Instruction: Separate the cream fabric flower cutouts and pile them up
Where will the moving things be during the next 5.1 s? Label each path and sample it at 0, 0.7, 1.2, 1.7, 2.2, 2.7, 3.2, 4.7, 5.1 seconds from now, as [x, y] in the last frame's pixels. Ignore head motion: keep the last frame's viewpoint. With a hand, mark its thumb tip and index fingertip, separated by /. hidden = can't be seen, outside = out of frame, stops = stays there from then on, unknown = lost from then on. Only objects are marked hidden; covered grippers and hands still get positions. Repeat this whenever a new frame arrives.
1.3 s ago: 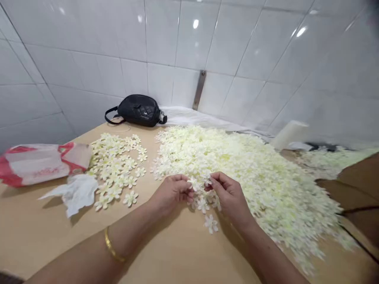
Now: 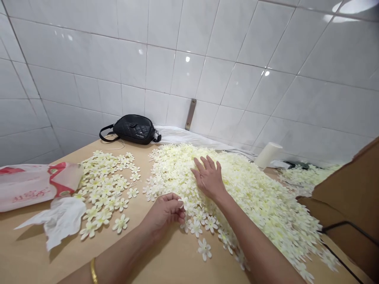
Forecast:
small stack of cream fabric flower cutouts: [185, 204] [191, 211] [192, 212] [192, 212] [192, 212] [189, 208] [187, 207] [189, 207] [190, 209]
left hand: [185, 203]/[180, 203] [190, 205]/[191, 213] [195, 216]/[191, 214] [194, 213]/[190, 214] [193, 214]/[190, 213] [187, 210]/[184, 207] [188, 210]/[184, 208] stops
right hand: [195, 169]/[195, 159] [197, 213]/[190, 216] [197, 209]/[195, 219] [197, 212]/[190, 215] [197, 210]/[194, 216] [229, 183]/[226, 185] [194, 211]/[190, 208] [231, 179]/[226, 177] [213, 198]/[209, 195]

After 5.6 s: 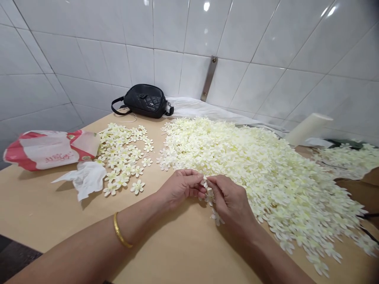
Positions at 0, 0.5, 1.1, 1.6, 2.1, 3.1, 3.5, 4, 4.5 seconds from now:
left hand: [207, 177]/[203, 181] [207, 181]/[201, 181] [202, 177]/[196, 180] [209, 185]/[201, 183] [202, 179]/[196, 178] [208, 179]/[205, 184] [215, 187]/[208, 189] [213, 184]/[208, 187] [211, 184]/[207, 185]
right hand: [213, 183]/[205, 187] [211, 182]/[210, 191] [210, 189]/[204, 191] [212, 184]/[208, 189] [258, 157]/[252, 160] [213, 186]/[206, 190] [215, 185]/[212, 195] [212, 180]/[211, 190] [211, 180]/[211, 191]

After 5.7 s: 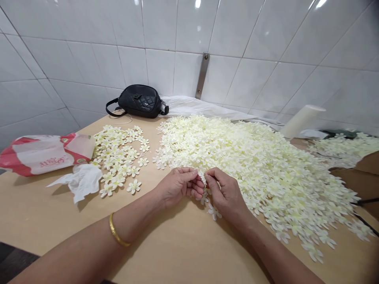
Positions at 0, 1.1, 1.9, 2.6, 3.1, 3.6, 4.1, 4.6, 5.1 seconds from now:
small stack of cream fabric flower cutouts: [203, 177] [202, 177] [203, 179] [201, 178] [195, 151] [215, 129] hidden hidden hidden
left hand: [201, 173]/[200, 181] [201, 178]/[196, 181] [205, 179]/[201, 179] [203, 175]/[197, 177] [194, 151]/[191, 152] [209, 131]/[215, 133] [190, 165]/[191, 167] [198, 172]/[198, 178] [201, 179]/[197, 177]
right hand: [208, 177]/[207, 185] [210, 174]/[209, 180] [207, 177]/[209, 186] [206, 176]/[208, 186] [201, 191]/[195, 195] [198, 198]/[194, 202] [199, 194]/[198, 191] [205, 186]/[203, 191] [204, 178]/[196, 175]

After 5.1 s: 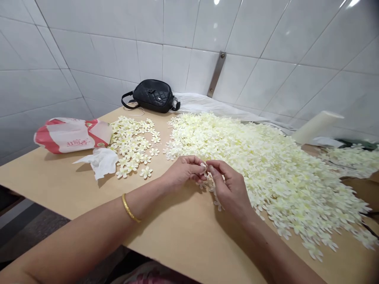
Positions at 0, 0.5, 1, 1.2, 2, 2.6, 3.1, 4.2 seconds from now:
left hand: [210, 169]/[207, 168] [200, 162]/[197, 161] [203, 169]/[199, 166] [207, 165]/[202, 162] [211, 174]/[206, 171] [207, 169]/[205, 167] [207, 165]/[200, 170] [207, 165]/[205, 173]
right hand: [213, 169]/[205, 166] [208, 179]/[200, 180] [206, 170]/[204, 170] [211, 167]/[210, 162] [209, 164]/[210, 165] [209, 171]/[203, 171] [213, 168]/[208, 165] [212, 174]/[205, 177]

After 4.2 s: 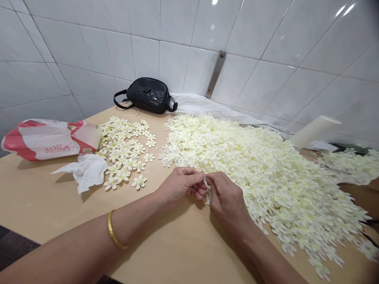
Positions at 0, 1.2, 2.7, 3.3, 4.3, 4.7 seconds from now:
left hand: [207, 175]/[205, 184] [211, 178]/[208, 183] [210, 177]/[207, 184] [210, 180]/[202, 184] [204, 173]/[198, 176] [207, 176]/[199, 179]
right hand: [212, 185]/[205, 188] [213, 177]/[211, 186] [213, 182]/[207, 187] [211, 178]/[208, 185] [275, 154]/[267, 151] [217, 181]/[207, 180]

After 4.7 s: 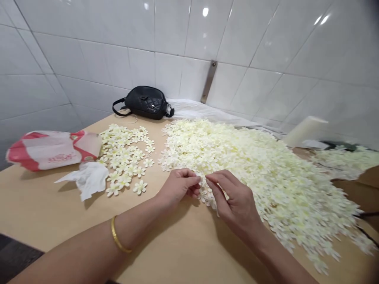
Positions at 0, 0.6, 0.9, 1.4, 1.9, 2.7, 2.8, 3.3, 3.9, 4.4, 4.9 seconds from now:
left hand: [204, 178]/[196, 182] [210, 184]/[208, 188] [208, 184]/[208, 188] [206, 184]/[204, 187] [206, 183]/[205, 187] [211, 186]/[209, 189] [211, 188]/[208, 190] [207, 185]/[203, 188] [200, 182]/[196, 182] [200, 177]/[194, 179] [200, 175]/[193, 179]
right hand: [214, 183]/[204, 181] [210, 186]/[201, 187] [211, 189]/[202, 192] [208, 185]/[200, 191] [208, 186]/[198, 188] [210, 187]/[203, 191] [210, 187]/[203, 195] [207, 185]/[198, 193] [214, 178]/[209, 184] [262, 143]/[255, 141] [248, 150]/[244, 147]

